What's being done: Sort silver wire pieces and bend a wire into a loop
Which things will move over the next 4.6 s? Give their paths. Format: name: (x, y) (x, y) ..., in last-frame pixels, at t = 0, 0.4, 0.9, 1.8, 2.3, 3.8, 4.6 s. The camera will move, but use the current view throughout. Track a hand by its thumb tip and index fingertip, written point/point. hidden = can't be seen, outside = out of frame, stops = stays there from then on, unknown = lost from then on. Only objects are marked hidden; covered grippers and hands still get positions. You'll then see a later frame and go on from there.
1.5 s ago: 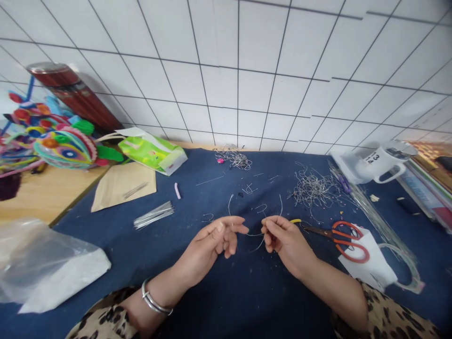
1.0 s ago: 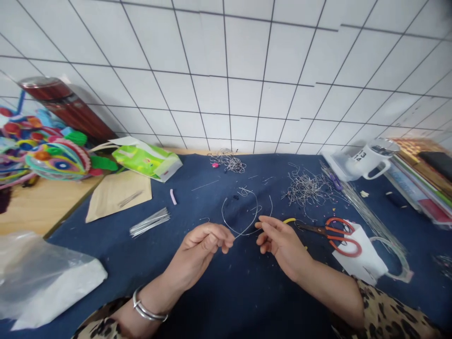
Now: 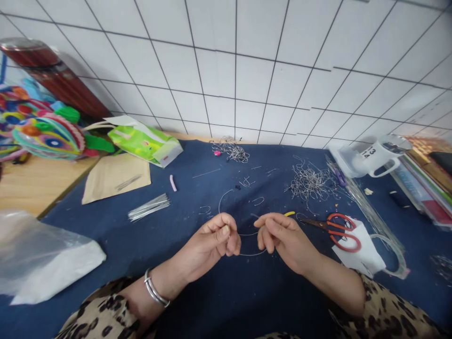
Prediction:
left hand: (232, 226)/(236, 230) (242, 235)/(245, 241) (245, 241)/(247, 247) (237, 225)/(240, 232) (232, 223)/(235, 231) (243, 236)/(244, 245) (249, 246)/(245, 257)
right hand: (268, 219)/(257, 225) (258, 235)/(252, 244) (257, 239)/(252, 247) (258, 226)/(250, 228) (259, 227)/(250, 234) (257, 239)/(254, 249) (254, 250)/(242, 247)

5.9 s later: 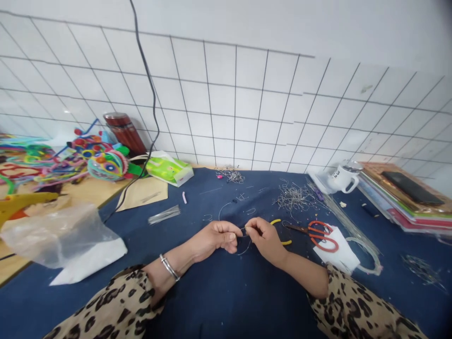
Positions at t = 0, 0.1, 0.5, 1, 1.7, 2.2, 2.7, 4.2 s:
long curved silver wires: (243, 233) (242, 232) (241, 230) (243, 231) (242, 229) (242, 229) (240, 227) (231, 238)
left hand: (236, 235)/(240, 234) (236, 234)/(240, 233) (235, 232)/(240, 231) (237, 234)/(242, 232) (236, 233)/(241, 231) (238, 232)/(241, 232) (235, 225)/(238, 231) (221, 211)/(223, 208)
right hand: (249, 228)/(247, 231) (249, 227)/(247, 231) (248, 225)/(247, 229) (249, 225)/(247, 228) (248, 224)/(246, 226) (249, 225)/(247, 228) (249, 222)/(247, 225) (243, 239)/(240, 243)

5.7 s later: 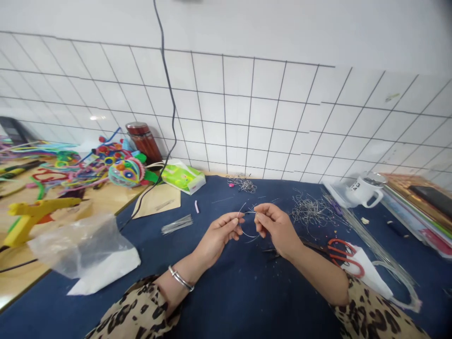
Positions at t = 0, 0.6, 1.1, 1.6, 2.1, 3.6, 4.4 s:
long curved silver wires: (249, 221) (238, 233) (243, 238) (246, 248) (250, 238) (224, 217) (235, 220)
left hand: (239, 220)/(244, 215) (233, 218)/(236, 218) (243, 228)/(248, 230) (249, 237)/(253, 242) (248, 235)/(250, 245) (225, 216)/(226, 219) (236, 227)/(236, 233)
right hand: (260, 214)/(256, 211) (261, 222)/(256, 221) (260, 230)/(254, 228) (266, 230)/(260, 226) (276, 219)/(273, 222) (256, 233)/(252, 233) (249, 252)/(247, 253)

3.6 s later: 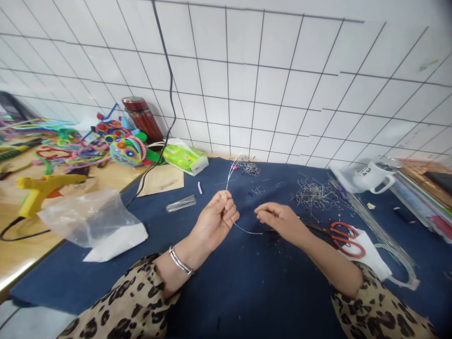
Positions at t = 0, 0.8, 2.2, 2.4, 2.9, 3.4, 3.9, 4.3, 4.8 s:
long curved silver wires: (228, 196) (240, 200) (233, 216) (232, 218) (231, 221) (231, 220) (236, 221) (257, 231) (211, 183)
left hand: (229, 194)/(230, 197) (240, 206)/(241, 212) (219, 185)/(223, 186) (221, 188)/(224, 189) (219, 189)/(225, 186) (217, 187)/(219, 185) (223, 188)/(221, 178) (255, 235)/(255, 237) (208, 186)/(213, 185)
right hand: (261, 213)/(257, 213) (253, 231)/(251, 232) (262, 232)/(265, 237) (260, 234)/(264, 238) (262, 236)/(265, 242) (262, 236)/(264, 241) (263, 235)/(269, 239) (264, 231)/(267, 238) (230, 210)/(230, 210)

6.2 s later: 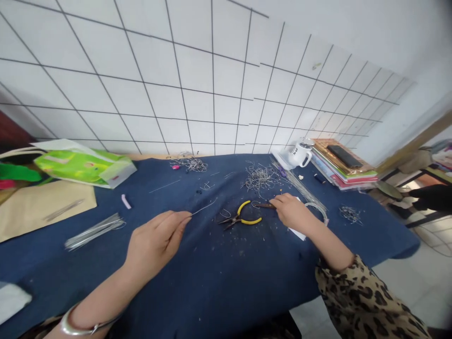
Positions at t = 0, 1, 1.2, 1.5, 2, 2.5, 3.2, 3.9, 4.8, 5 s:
long curved silver wires: (192, 215) (189, 215) (185, 212) (176, 222) (155, 233) (141, 234) (141, 233) (141, 232) (143, 228) (150, 227)
red-handled scissors: (273, 205) (244, 230) (229, 233) (223, 239) (223, 235) (226, 235) (226, 235) (228, 237) (239, 228) (273, 211)
left hand: (186, 223)/(191, 217) (182, 226)/(189, 217) (178, 222)/(183, 212) (182, 224)/(187, 215) (191, 233)/(198, 221) (191, 235)/(199, 223) (189, 235)/(199, 222) (192, 235)/(200, 223) (196, 237)/(204, 228) (198, 237)/(204, 229)
right hand: (276, 211)/(268, 204) (227, 224)/(223, 214) (209, 233)/(210, 228) (203, 238)/(204, 235) (207, 236)/(202, 236) (207, 237)/(206, 241) (204, 242)/(207, 242) (205, 247)/(209, 243) (220, 232)/(220, 223) (271, 219)/(263, 206)

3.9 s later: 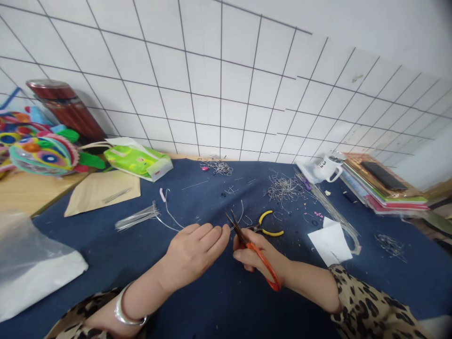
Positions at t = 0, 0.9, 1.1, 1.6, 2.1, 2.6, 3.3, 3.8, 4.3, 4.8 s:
long curved silver wires: (180, 229) (181, 225) (186, 225) (190, 223) (192, 226) (189, 245) (187, 235) (191, 221) (197, 217) (200, 218)
red-handled scissors: (251, 247) (261, 239) (297, 228) (321, 226) (323, 228) (324, 224) stops
short curved wire offcut: hidden hidden hidden hidden hidden (169, 214) (160, 210) (261, 194) (287, 200) hidden
left hand: (221, 239)/(229, 229) (223, 241)/(231, 234) (225, 242)/(231, 235) (225, 242)/(230, 234) (231, 250)/(239, 242) (233, 284)/(241, 268) (226, 276)/(239, 263) (226, 244)/(234, 238) (222, 239)/(230, 232) (224, 237)/(230, 230)
right hand: (234, 255)/(237, 251) (248, 242)/(246, 232) (300, 237)/(291, 221) (339, 234)/(324, 226) (321, 216)/(311, 210) (184, 216)/(189, 215) (170, 216)/(167, 213) (266, 199)/(262, 199) (289, 204)/(286, 203) (283, 218)/(279, 212)

